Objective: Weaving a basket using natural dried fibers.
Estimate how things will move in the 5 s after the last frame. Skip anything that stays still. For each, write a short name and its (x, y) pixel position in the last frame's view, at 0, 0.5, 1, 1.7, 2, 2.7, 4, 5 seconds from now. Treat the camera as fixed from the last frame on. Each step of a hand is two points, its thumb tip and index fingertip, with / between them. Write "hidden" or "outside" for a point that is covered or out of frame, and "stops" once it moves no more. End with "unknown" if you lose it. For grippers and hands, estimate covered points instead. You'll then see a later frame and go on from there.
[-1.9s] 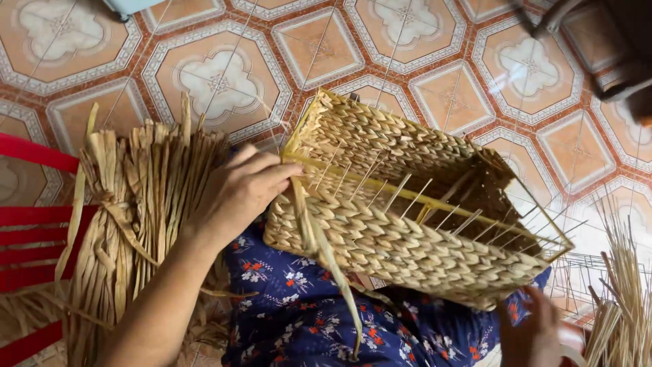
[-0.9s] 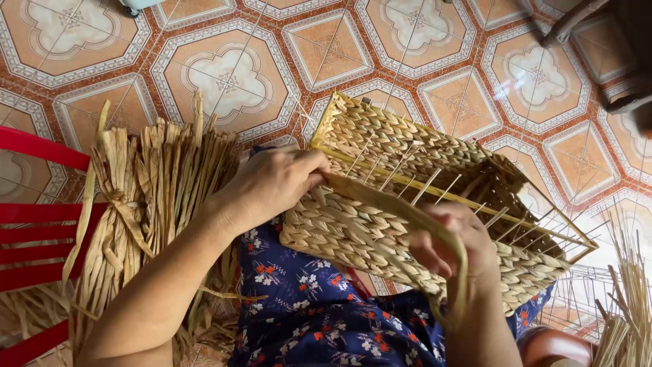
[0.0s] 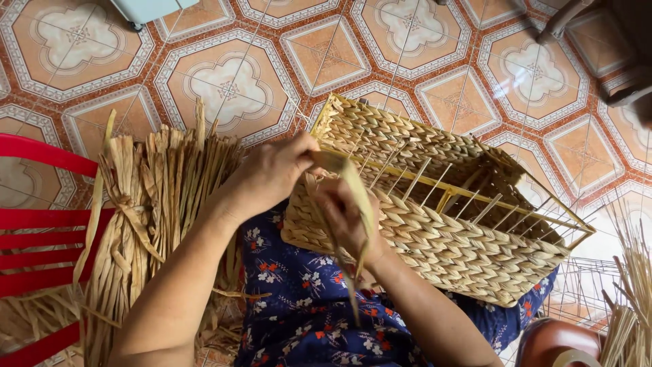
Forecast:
woven basket with yellow wire frame: (426, 202) (428, 201) (433, 202) (435, 202) (434, 200) (439, 197) (435, 197) (432, 194)
wide dried fiber strand: (359, 199) (438, 218) (405, 225) (416, 257) (367, 252) (373, 259) (481, 204) (459, 226)
short dried fiber strand: (344, 270) (336, 252) (331, 252) (387, 197) (358, 177) (393, 199) (384, 255) (389, 205)
left hand: (315, 158)/(309, 157) (326, 173)/(338, 165) (330, 155)/(325, 153) (330, 166)/(331, 164) (338, 163)/(341, 171) (345, 171)/(342, 161) (363, 182)/(374, 180) (354, 180)/(351, 165)
right hand: (319, 195)/(319, 192) (427, 232)/(433, 217) (338, 252)/(325, 232) (347, 187)/(348, 166) (358, 207)/(365, 183) (360, 232)/(370, 220) (423, 211)/(433, 192) (415, 233)/(406, 230)

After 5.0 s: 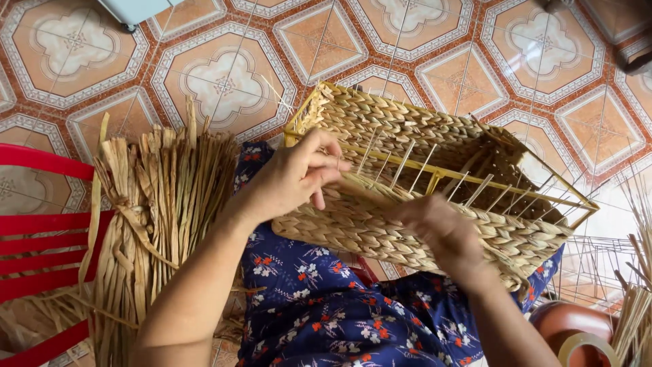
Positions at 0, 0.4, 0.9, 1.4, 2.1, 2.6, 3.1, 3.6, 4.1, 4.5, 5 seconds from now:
wide dried fiber strand: (448, 216) (466, 241) (415, 263) (392, 232) (446, 183) (468, 206) (466, 223) (439, 216) (427, 237) (418, 253) (419, 251)
short dried fiber strand: (377, 199) (397, 170) (393, 189) (402, 190) (397, 215) (393, 232) (382, 208) (413, 203) (396, 190) (418, 196) (421, 183)
left hand: (341, 175)/(337, 160) (346, 174)/(342, 167) (364, 179)/(366, 168) (360, 178)/(355, 164) (367, 180)/(363, 174) (382, 178)/(390, 175) (363, 170)/(360, 162) (389, 198)/(392, 174) (390, 180)/(383, 178) (397, 182)/(396, 182) (392, 183)/(396, 177)
right hand: (404, 226)/(395, 223) (366, 183)/(368, 163) (401, 206)/(411, 186) (383, 229)/(400, 212) (388, 192)/(392, 179) (432, 210)/(446, 189) (426, 235)/(413, 218) (449, 228)/(441, 220) (396, 196)/(398, 191) (428, 210)/(443, 196) (438, 190)/(445, 187)

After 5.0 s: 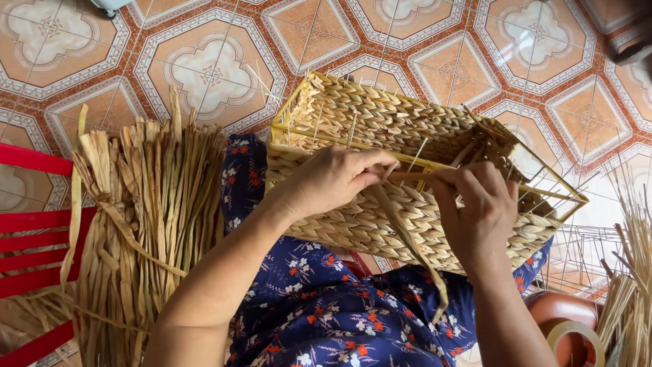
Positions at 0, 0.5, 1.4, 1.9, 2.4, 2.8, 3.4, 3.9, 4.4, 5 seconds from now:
wide dried fiber strand: (413, 245) (407, 232) (409, 244) (411, 245) (411, 245) (411, 245) (411, 245) (416, 250) (411, 252) (388, 215)
short dried fiber strand: (413, 176) (420, 190) (406, 191) (462, 207) (441, 204) (431, 199) (423, 192) stops
long dried fiber strand: hidden hidden hidden hidden hidden (58, 166) (517, 247) (503, 237) (486, 225) (489, 239)
left hand: (384, 177)/(388, 171) (382, 167)/(378, 174) (367, 180)/(377, 160) (135, 203)/(131, 203) (173, 175)/(168, 173) outside (384, 207)/(384, 191) (384, 178)/(383, 172) (373, 191)/(373, 190) (387, 166)/(387, 156)
right hand: (430, 183)/(437, 180) (420, 210)/(422, 192) (433, 208)/(442, 200) (519, 238)/(516, 240) (475, 226)/(471, 231) (471, 219)/(466, 218) (647, 308)/(631, 296) (518, 289)/(523, 266) (391, 186)/(399, 163) (398, 223)/(407, 211)

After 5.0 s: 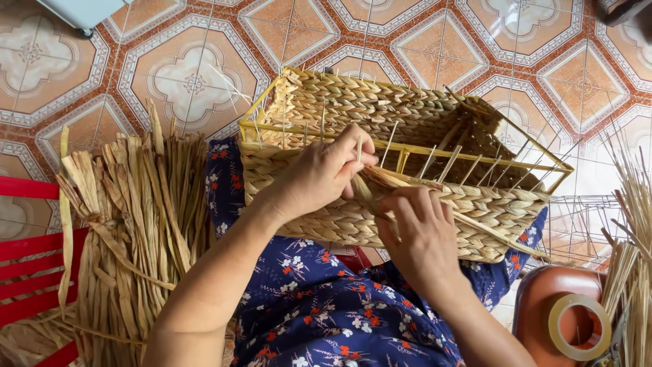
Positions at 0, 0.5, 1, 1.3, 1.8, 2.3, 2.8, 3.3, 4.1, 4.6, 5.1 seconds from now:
wide dried fiber strand: (377, 209) (448, 133) (473, 188) (450, 191) (469, 199) (444, 224) (422, 247) (449, 258) (443, 262) (439, 266) (447, 254)
short dried fiber strand: (405, 179) (405, 186) (405, 193) (405, 197) hidden hidden hidden hidden hidden hidden hidden
long dried fiber strand: (474, 225) (489, 244) (445, 247) (445, 249) (472, 262) (522, 172) (508, 113) (478, 110) (345, 203) (224, 137) (242, 155)
left hand: (364, 162)/(363, 151) (368, 166)/(364, 167) (374, 162)/(376, 164) (383, 167)/(386, 166) (376, 175)/(383, 152) (398, 193)/(387, 187) (384, 174)/(378, 169) (394, 164)/(384, 162) (389, 172)/(381, 163) (392, 162)/(388, 165) (383, 165)/(386, 152)
right hand: (382, 218)/(389, 204) (397, 178)/(398, 158) (406, 191)/(411, 162) (465, 204)/(479, 200) (402, 222)/(407, 193) (419, 172)/(414, 151) (401, 189)/(393, 168) (434, 140)/(445, 139) (408, 149)/(391, 146) (410, 159)/(397, 159) (427, 142)/(418, 144)

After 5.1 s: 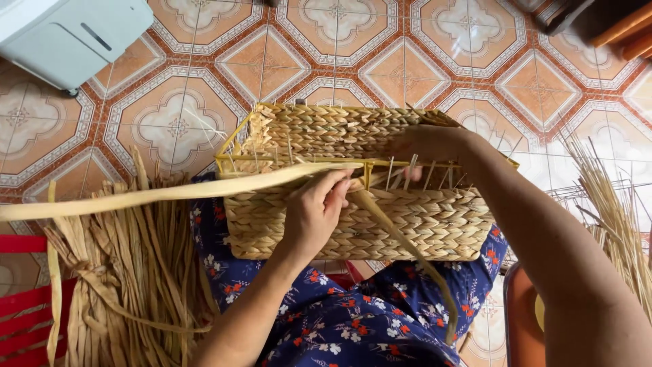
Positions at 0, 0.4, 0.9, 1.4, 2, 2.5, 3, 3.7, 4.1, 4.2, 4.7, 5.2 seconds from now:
wide dried fiber strand: (418, 260) (426, 259) (428, 262) (423, 259) (415, 251) (415, 251) (415, 251) (438, 222) (443, 250) (459, 181) (440, 199) (423, 199)
long dried fiber strand: (214, 189) (319, 191) (416, 157) (483, 104) (373, 167) (434, 149) (490, 254) (494, 254) (524, 323) (518, 328) (443, 267) (491, 223)
left hand: (347, 182)/(349, 170) (369, 197)/(378, 190) (376, 180)/(385, 167) (382, 186)/(384, 171) (319, 188)/(327, 192) (464, 253)/(484, 211) (375, 217)/(382, 194) (361, 195)/(383, 184) (368, 186)/(369, 183) (372, 182)/(368, 178) (381, 183)/(391, 181) (397, 211)/(397, 191)
right hand: (393, 154)/(386, 156) (426, 167)/(412, 155) (436, 141)/(427, 124) (502, 68)/(525, 53) (544, 68)/(567, 42) (426, 233)/(422, 204) (464, 226)/(445, 211) (476, 243)/(447, 252) (380, 195)/(382, 180) (385, 197)/(392, 192) (440, 207)/(451, 202) (439, 217)/(441, 211)

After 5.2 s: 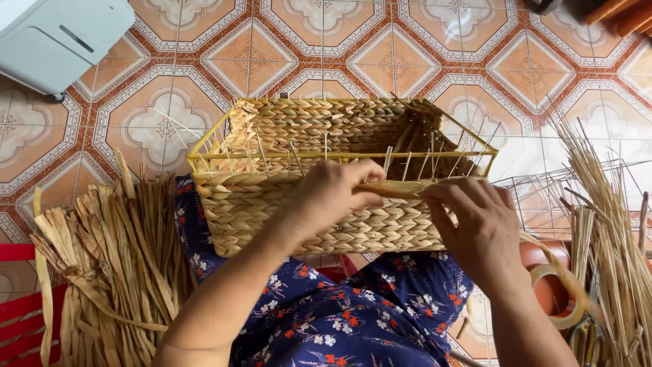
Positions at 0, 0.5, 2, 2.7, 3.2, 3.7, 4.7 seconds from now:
wide dried fiber strand: (407, 188) hidden (458, 170) (446, 183) (448, 190) (449, 200) (451, 222)
long dried fiber strand: (479, 209) (431, 208) hidden (459, 239) (449, 231) (544, 156) (452, 192)
left hand: (384, 201)/(384, 181) (373, 179)/(371, 173) (385, 176)/(383, 173) (406, 180)/(418, 168) (397, 200)/(397, 153) (402, 179)/(396, 178) (392, 172)/(392, 155)
right hand: (426, 205)/(428, 199) (390, 183)/(390, 176) (421, 176)/(413, 147) (447, 192)/(459, 182) (431, 234)/(438, 216) (414, 188)/(421, 182) (465, 207)/(476, 189)

